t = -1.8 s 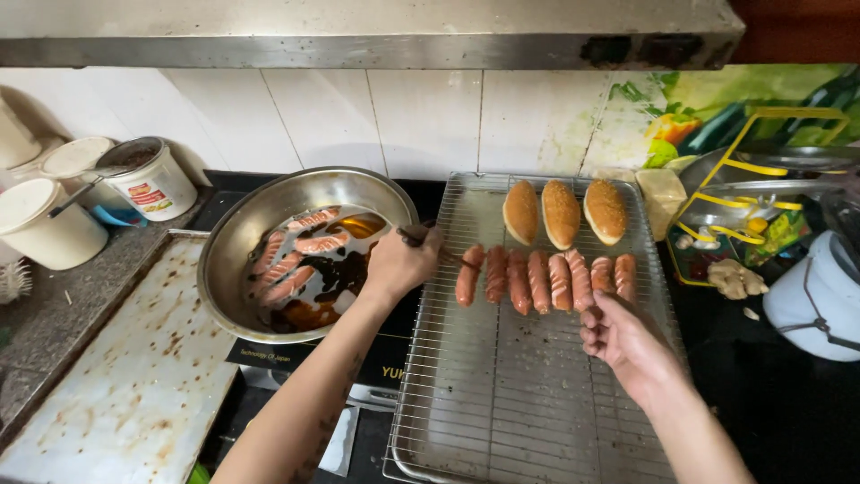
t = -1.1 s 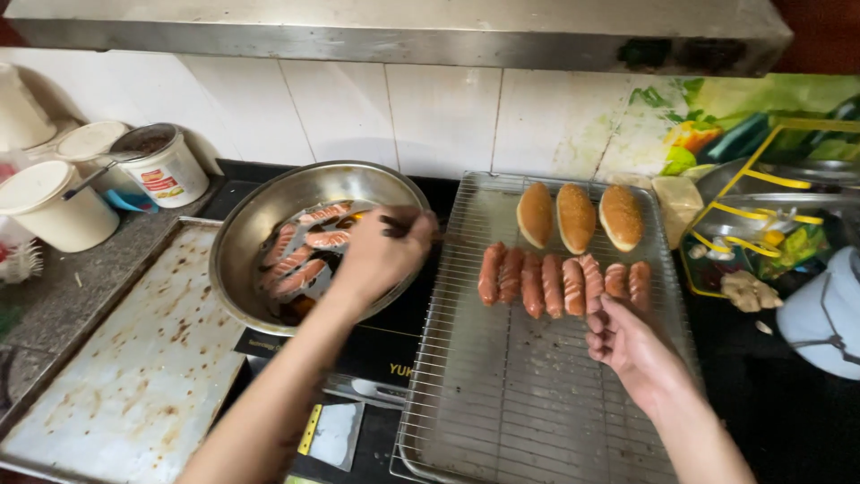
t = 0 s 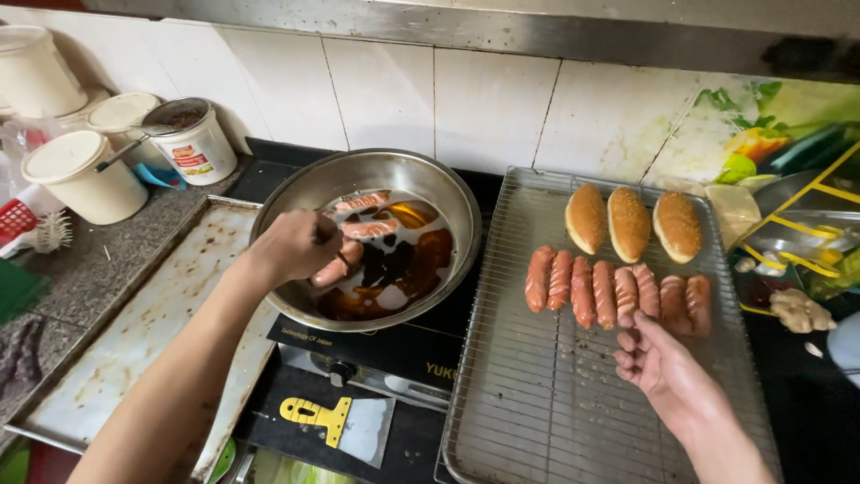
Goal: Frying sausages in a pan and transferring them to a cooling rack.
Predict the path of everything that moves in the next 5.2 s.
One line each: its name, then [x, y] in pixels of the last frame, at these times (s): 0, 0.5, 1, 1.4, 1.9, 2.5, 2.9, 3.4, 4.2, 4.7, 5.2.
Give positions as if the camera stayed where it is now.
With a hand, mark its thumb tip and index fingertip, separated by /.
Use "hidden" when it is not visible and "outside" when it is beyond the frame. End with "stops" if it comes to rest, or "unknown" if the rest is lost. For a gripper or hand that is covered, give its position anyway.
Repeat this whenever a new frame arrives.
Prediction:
dark wooden chopsticks: [332, 247] [259, 252] [228, 275] [229, 273] [228, 276] [234, 277] [234, 276] [238, 279] [245, 289] stops
scored fried sausage: [337, 263] [325, 234] [292, 235] [291, 236] [291, 237] [277, 244] [288, 234] [287, 238] [286, 247] [274, 246] [286, 244]
left hand: [334, 242]/[322, 260] [239, 246]/[256, 254] [202, 268]/[230, 269] [202, 268]/[229, 268] [205, 267]/[230, 270] [214, 274]/[231, 275] [214, 273]/[236, 273] [220, 276]/[239, 278] [229, 285]/[246, 285] [225, 281]/[239, 291] [229, 281]/[244, 283]
right hand: [639, 319]/[621, 323] [621, 310]/[609, 322] [616, 308]/[603, 320] [619, 309]/[606, 324] [609, 308]/[593, 317] [604, 308]/[592, 315] [604, 309]/[592, 317] [604, 312]/[592, 318] [601, 315]/[590, 328] stops

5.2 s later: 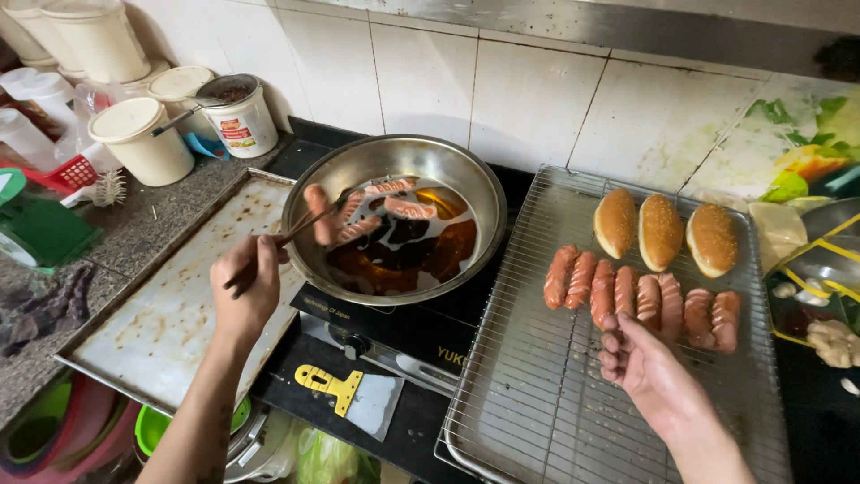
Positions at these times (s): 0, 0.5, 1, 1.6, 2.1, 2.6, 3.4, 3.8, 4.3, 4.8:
dark wooden chopsticks: [281, 245] [420, 229] [529, 235] [521, 241] [369, 153] [349, 211] [321, 195] [282, 214] [270, 233] [271, 236]
scored fried sausage: [320, 215] [488, 218] [529, 270] [540, 267] stops
scored fried sausage: [357, 230] [357, 230] [357, 230] [357, 230] [357, 230] [357, 230] [351, 212] [337, 195] [321, 208] [323, 205]
left hand: [266, 240]/[279, 245] [418, 211]/[435, 218] [528, 223]/[519, 237] [524, 223]/[512, 248] [397, 140]/[401, 153] [354, 202]/[340, 219] [319, 191]/[325, 201] [267, 208]/[282, 212] [257, 229]/[271, 230] [262, 230]/[275, 230]
right hand: [624, 319]/[606, 327] [666, 338]/[648, 341] [690, 363]/[667, 364] [659, 346]/[640, 352] [651, 340]/[633, 344] [637, 338]/[620, 341] [640, 337]/[623, 342] [627, 327]/[610, 333] stops

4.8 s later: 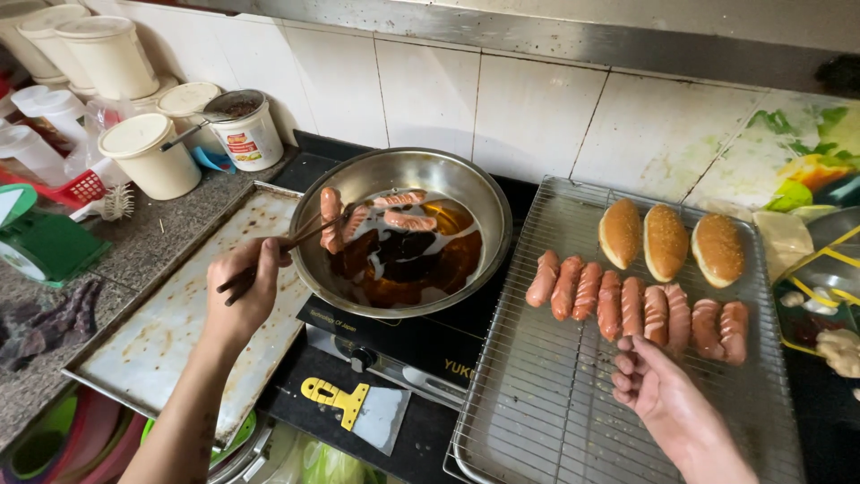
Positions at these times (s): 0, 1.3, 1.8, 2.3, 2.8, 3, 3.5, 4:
dark wooden chopsticks: [279, 251] [293, 252] [289, 253] [291, 254] [282, 255] [288, 254] [518, 318] [692, 356]
scored fried sausage: [331, 219] [339, 225] [336, 219] [323, 222] [328, 215] [316, 218] [590, 335] [710, 407]
left hand: [270, 245]/[284, 245] [283, 247]/[293, 254] [277, 250]/[289, 259] [278, 254]/[286, 257] [267, 250]/[285, 250] [279, 252]/[286, 262] [510, 297]/[528, 318] [692, 327]/[688, 349]
right hand: [637, 342]/[621, 348] [630, 337]/[613, 343] [628, 340]/[613, 345] [629, 339]/[614, 344] [630, 342]/[616, 347] [632, 342]/[618, 349] [815, 406]/[794, 411] outside

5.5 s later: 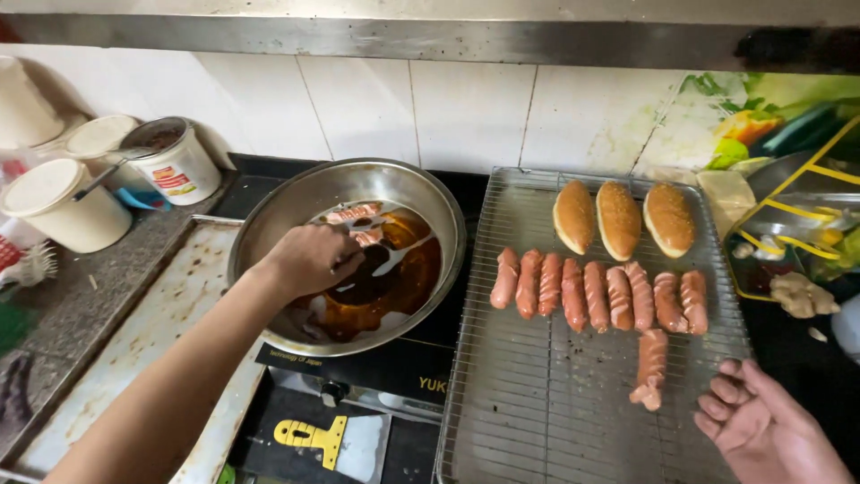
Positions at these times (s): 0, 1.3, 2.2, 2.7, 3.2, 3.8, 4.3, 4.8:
dark wooden chopsticks: [347, 243] [338, 212] [269, 266] [233, 338] [232, 346] stops
scored fried sausage: [352, 212] [361, 183] [314, 213] [274, 269] [270, 276] [262, 279] [263, 273] [262, 270]
left hand: [356, 256]/[343, 257] [331, 223]/[318, 231] [262, 268]/[270, 273] [228, 344]/[237, 338] [228, 351]/[237, 342] stops
right hand: [747, 367]/[727, 372] [744, 383]/[719, 383] [696, 360]/[674, 361] [667, 348]/[650, 358] [664, 349]/[649, 359] [652, 346]/[638, 355] [652, 344]/[637, 352] [646, 341]/[632, 347]

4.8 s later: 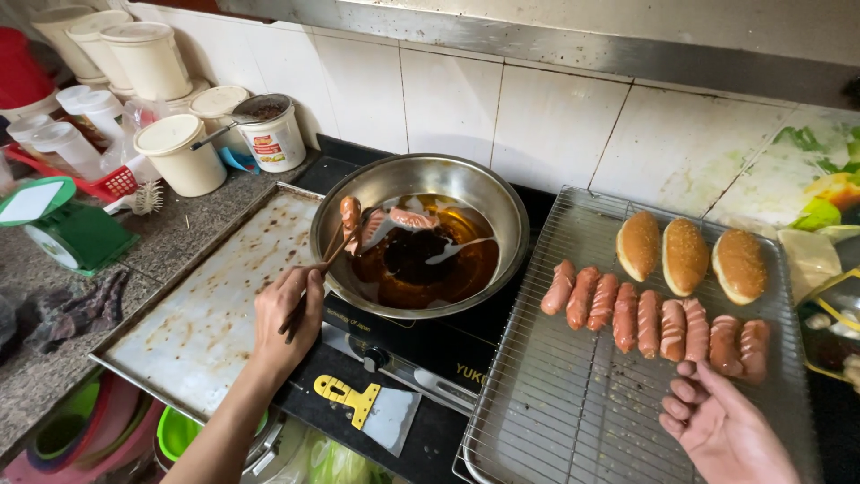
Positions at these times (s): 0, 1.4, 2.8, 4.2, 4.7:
dark wooden chopsticks: [317, 273] [630, 358] [404, 228] [391, 191] [330, 257]
scored fried sausage: [351, 223] [662, 389] [653, 395] stops
scored fried sausage: [413, 218] [413, 218] [413, 218] [430, 175] [372, 221]
left hand: [316, 277]/[323, 269] [628, 338]/[635, 366] [405, 232]/[392, 230] [389, 186]/[389, 194] [328, 255]/[335, 252]
right hand: [700, 367]/[685, 371] outside [802, 418]/[776, 418] [790, 425]/[766, 421] [743, 375]/[723, 377]

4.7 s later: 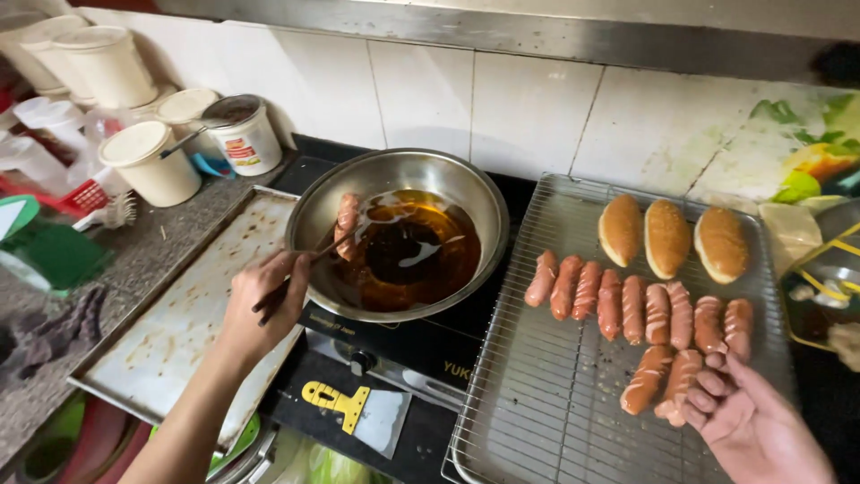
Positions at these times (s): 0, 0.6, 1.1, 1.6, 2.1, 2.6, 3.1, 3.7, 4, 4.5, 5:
dark wooden chopsticks: [306, 265] [291, 287] [292, 281] [295, 278] [291, 279] [291, 281] [297, 282] [331, 298] [548, 364] [561, 364] [541, 361]
scored fried sausage: [347, 226] [331, 238] [328, 240] [341, 240] [323, 239] [318, 240] [336, 233] [395, 232] [625, 379] [640, 376] [635, 372]
left hand: [303, 264]/[311, 260] [294, 287]/[301, 284] [290, 281]/[299, 282] [291, 276]/[302, 279] [287, 280]/[296, 279] [290, 278]/[295, 284] [293, 280]/[302, 278] [324, 291]/[338, 287] [545, 343]/[557, 362] [563, 342]/[565, 364] [530, 336]/[544, 361]
right hand: [733, 358]/[713, 361] [714, 346]/[699, 361] [710, 348]/[694, 364] [706, 349]/[697, 362] [699, 350]/[686, 361] [661, 339]/[645, 342] [661, 333]/[644, 343] [715, 344]/[695, 347] [779, 386]/[757, 385] [807, 428]/[783, 426] [770, 402]/[747, 402]

